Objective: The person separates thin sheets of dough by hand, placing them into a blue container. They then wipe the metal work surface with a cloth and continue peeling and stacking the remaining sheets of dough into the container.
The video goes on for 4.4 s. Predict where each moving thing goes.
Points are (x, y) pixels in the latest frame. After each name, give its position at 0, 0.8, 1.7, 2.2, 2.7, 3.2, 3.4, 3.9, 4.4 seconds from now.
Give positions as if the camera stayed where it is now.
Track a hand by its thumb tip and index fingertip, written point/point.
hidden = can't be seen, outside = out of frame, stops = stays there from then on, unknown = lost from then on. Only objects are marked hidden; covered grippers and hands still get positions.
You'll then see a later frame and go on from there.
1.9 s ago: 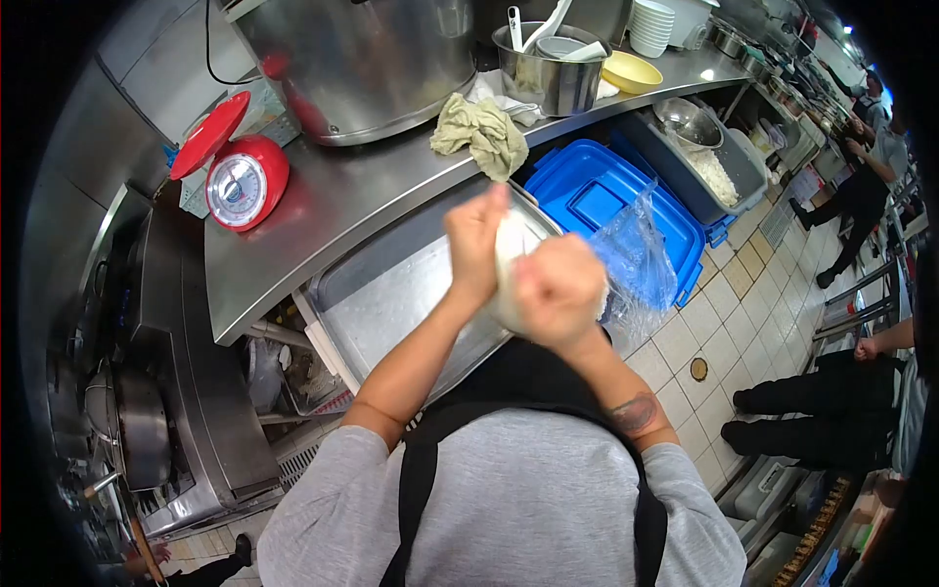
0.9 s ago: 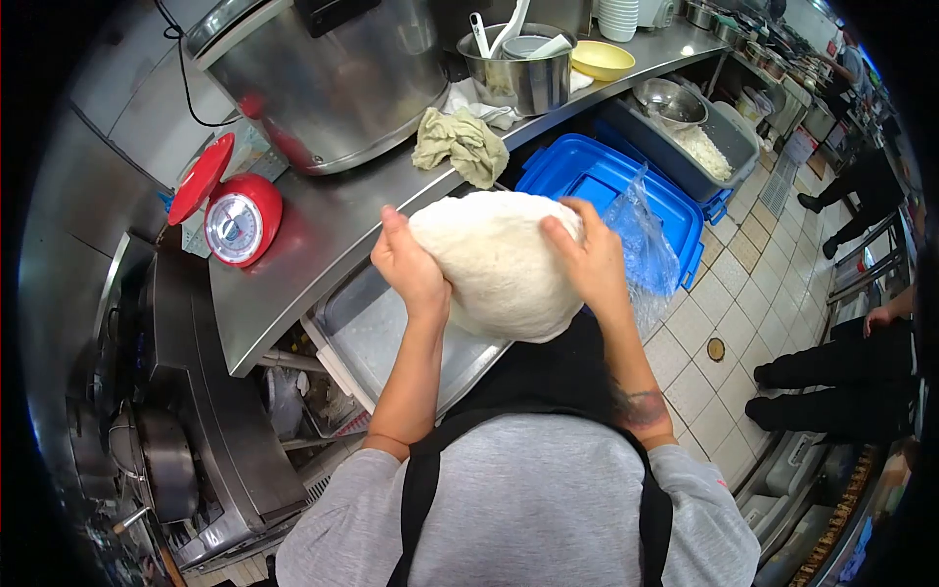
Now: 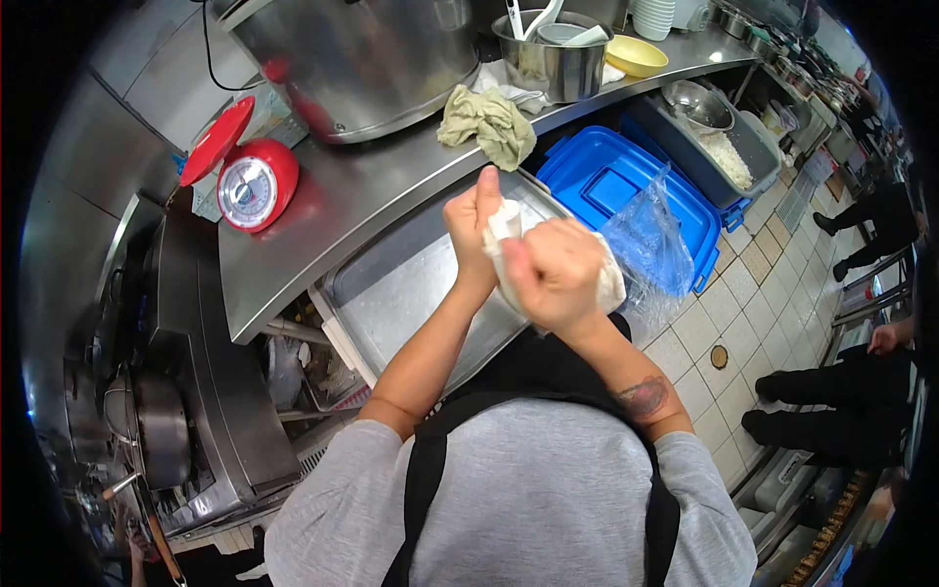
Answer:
thick stack of round dough sheets: (508, 249) (493, 279) (487, 273) (494, 279) (497, 281) stops
left hand: (487, 168)/(500, 218) (420, 294)/(417, 293) (430, 300)/(419, 286) (465, 313)/(457, 308) (478, 346)/(479, 312) (475, 319)/(463, 330) (472, 328)/(462, 334) (472, 333)/(463, 336) (460, 299)/(461, 312)
right hand: (504, 232)/(534, 258) (484, 324)/(491, 305) (491, 300)/(494, 309) (506, 289)/(512, 289) (480, 301)/(493, 302) (488, 300)/(494, 306) (473, 295)/(486, 298) (462, 296)/(478, 300) (470, 294)/(481, 301)

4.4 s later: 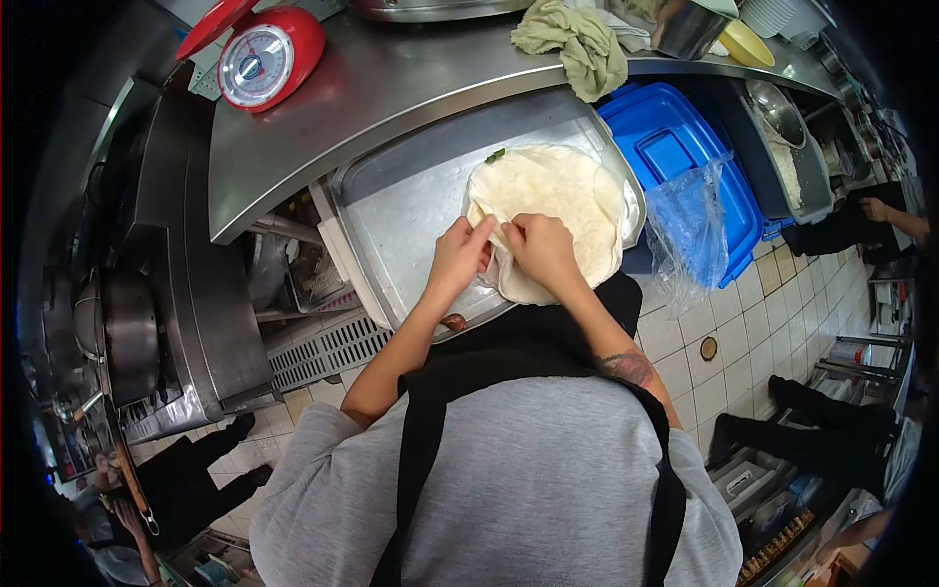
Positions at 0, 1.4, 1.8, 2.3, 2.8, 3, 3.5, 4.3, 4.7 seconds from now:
thick stack of round dough sheets: (546, 214) (544, 234) (540, 232) (536, 239) (552, 238) (558, 238) (561, 241) (517, 218) (517, 218)
thin stack of round dough sheets: hidden (563, 238) (563, 240) (599, 235) (718, 266) (699, 246) (701, 249) (585, 217) (581, 213)
left hand: (491, 228)/(488, 242) (541, 230)/(513, 177) (548, 240)/(505, 174) (551, 236)/(514, 177) unknown
right hand: (505, 226)/(514, 236) (554, 187)/(565, 182) (528, 192)/(553, 172) (627, 199)/(637, 202) (794, 230)/(795, 232) (748, 199)/(748, 199) (707, 187)/(708, 173) (535, 258)/(555, 245) (549, 234)/(564, 240)

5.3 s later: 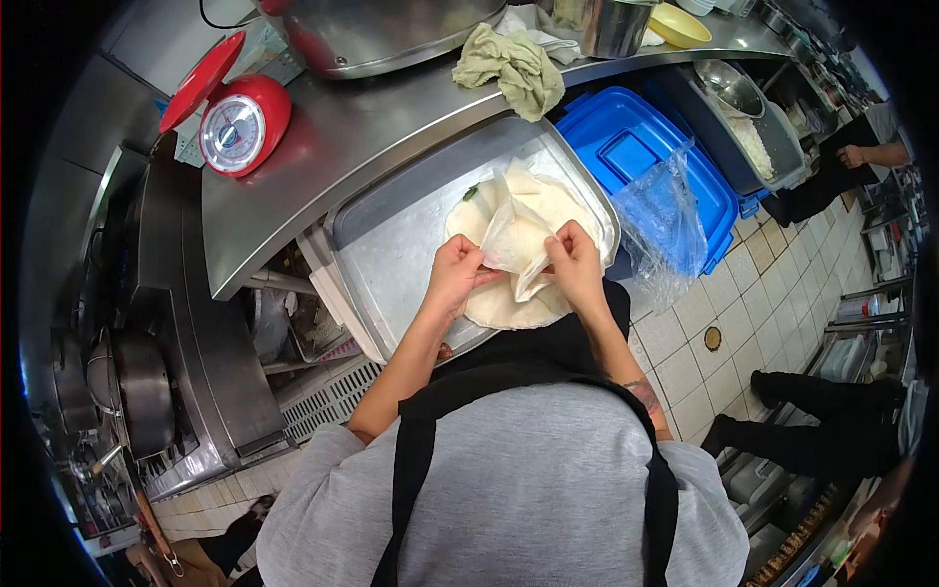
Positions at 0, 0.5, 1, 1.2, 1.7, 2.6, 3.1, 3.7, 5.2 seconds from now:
thin stack of round dough sheets: (538, 230) (542, 230) (543, 233) (541, 233) (545, 231) (539, 229) (537, 231) (530, 236) (544, 254)
left hand: (484, 247)/(480, 250) (508, 238)/(506, 239) (506, 274)/(503, 265) (512, 281)/(509, 272) (506, 267)/(506, 271) (516, 267)/(514, 267) (499, 257)/(503, 252) (483, 246)/(493, 240) (499, 219)/(502, 214)
right hand: (546, 239)/(550, 247) (523, 269)/(535, 262) (519, 277)/(527, 270) (521, 277)/(523, 266) (531, 262)/(521, 251) (534, 260)/(535, 263) (517, 264)/(521, 267) (548, 229)/(552, 238) (565, 200)/(563, 204)

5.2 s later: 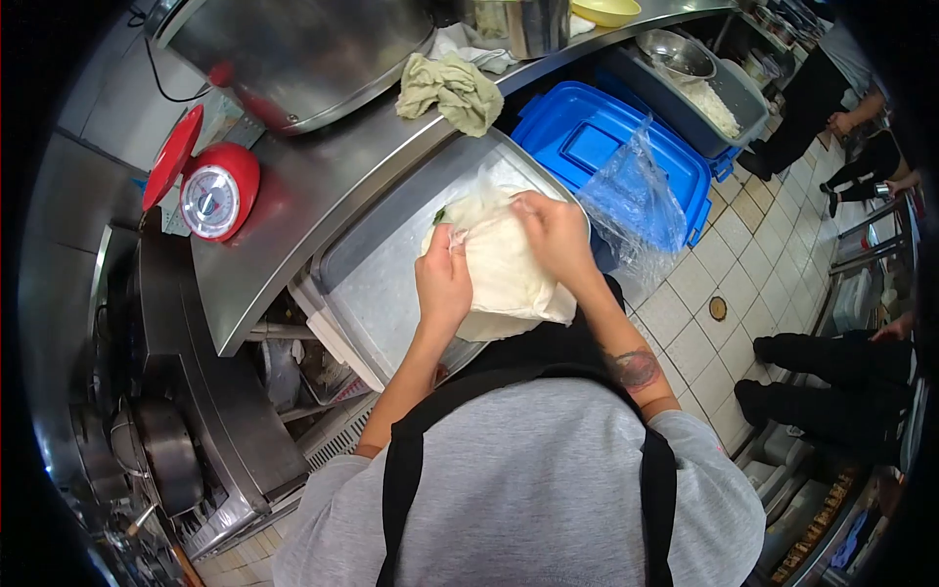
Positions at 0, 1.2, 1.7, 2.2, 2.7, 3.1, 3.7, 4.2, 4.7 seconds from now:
thin stack of round dough sheets: (508, 261) (491, 227) (497, 254) (510, 241) (533, 199) (576, 216) (674, 251) (699, 294) (700, 278)
single thin dough sheet: hidden hidden hidden hidden (467, 264) (449, 272) (405, 274) (505, 278) (512, 282)
left hand: (458, 237)/(462, 232) (447, 234)/(440, 218) (528, 306)/(518, 271) (528, 321)/(548, 311) (417, 309)/(433, 320) (353, 293)/(359, 312) (271, 264)/(274, 281) (499, 190)/(505, 175) (502, 281)/(492, 246)
right hand: (516, 205)/(517, 209) (551, 170)/(556, 171) (470, 223)/(473, 202) (552, 244)/(558, 236) (562, 176)/(565, 161) (611, 176)/(597, 167) (720, 215)/(699, 203) (736, 266)/(715, 250) (723, 236)/(702, 213)

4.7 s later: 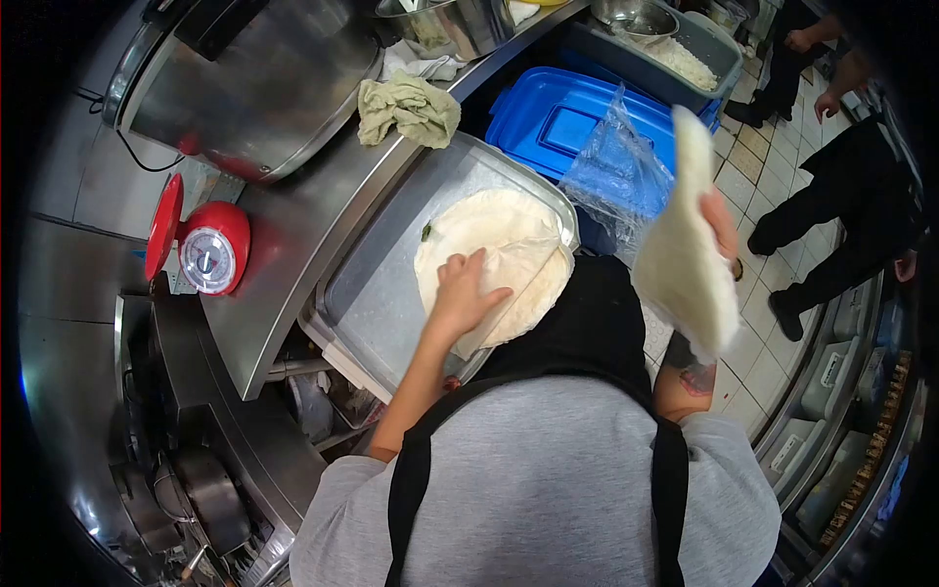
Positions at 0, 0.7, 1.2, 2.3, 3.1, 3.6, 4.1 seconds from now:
thin stack of round dough sheets: (690, 249) (513, 258) (516, 257) (518, 263) (523, 265) (513, 278) (516, 271)
single thin dough sheet: (502, 286) (451, 339) stops
left hand: (495, 286)/(479, 253) (455, 277)/(457, 274) (489, 298)/(482, 297) (465, 269)/(468, 278) (483, 262)/(485, 255) (439, 256)/(441, 243) (461, 238)/(469, 229)
right hand: (705, 199)/(681, 179) (474, 293)/(476, 280) (482, 270)/(486, 268) (505, 265)/(511, 265) (508, 266)/(518, 246) (516, 239)/(528, 238) (498, 250)/(504, 232)

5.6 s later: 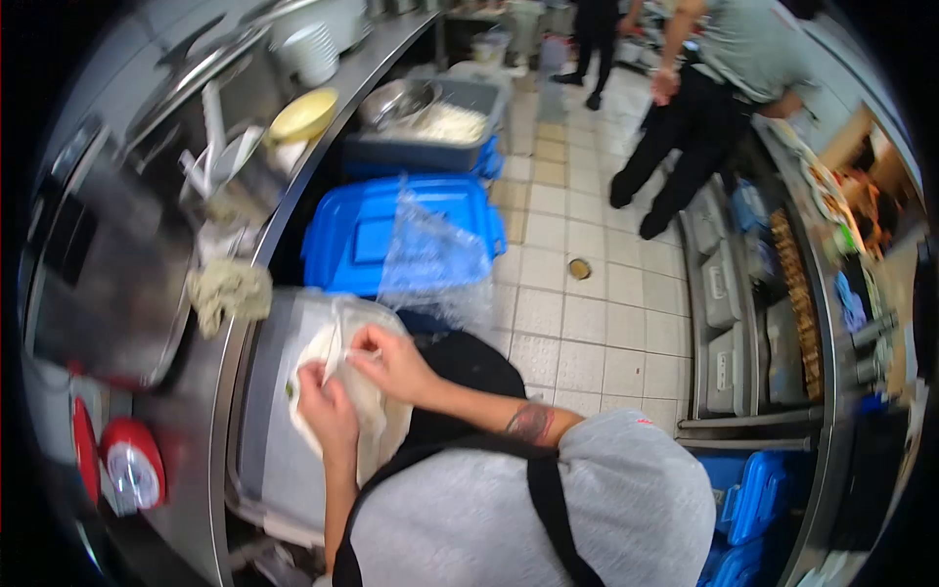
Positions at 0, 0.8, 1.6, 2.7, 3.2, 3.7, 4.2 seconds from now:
thin stack of round dough sheets: (367, 389) (344, 396) (346, 402) (342, 386) (339, 412) (337, 405) (334, 414)
left hand: (329, 374)/(322, 366) (309, 392)/(305, 385) (325, 407)/(310, 389) (310, 407)/(307, 388) (323, 397)/(314, 400) (298, 398)/(292, 396) (294, 404)/(293, 400)
right hand: (353, 360)/(361, 348) (340, 349)/(343, 348) (333, 354)/(331, 344) (347, 367)/(342, 319) (317, 375)/(300, 354) (323, 371)/(311, 326) (308, 377)/(317, 351)

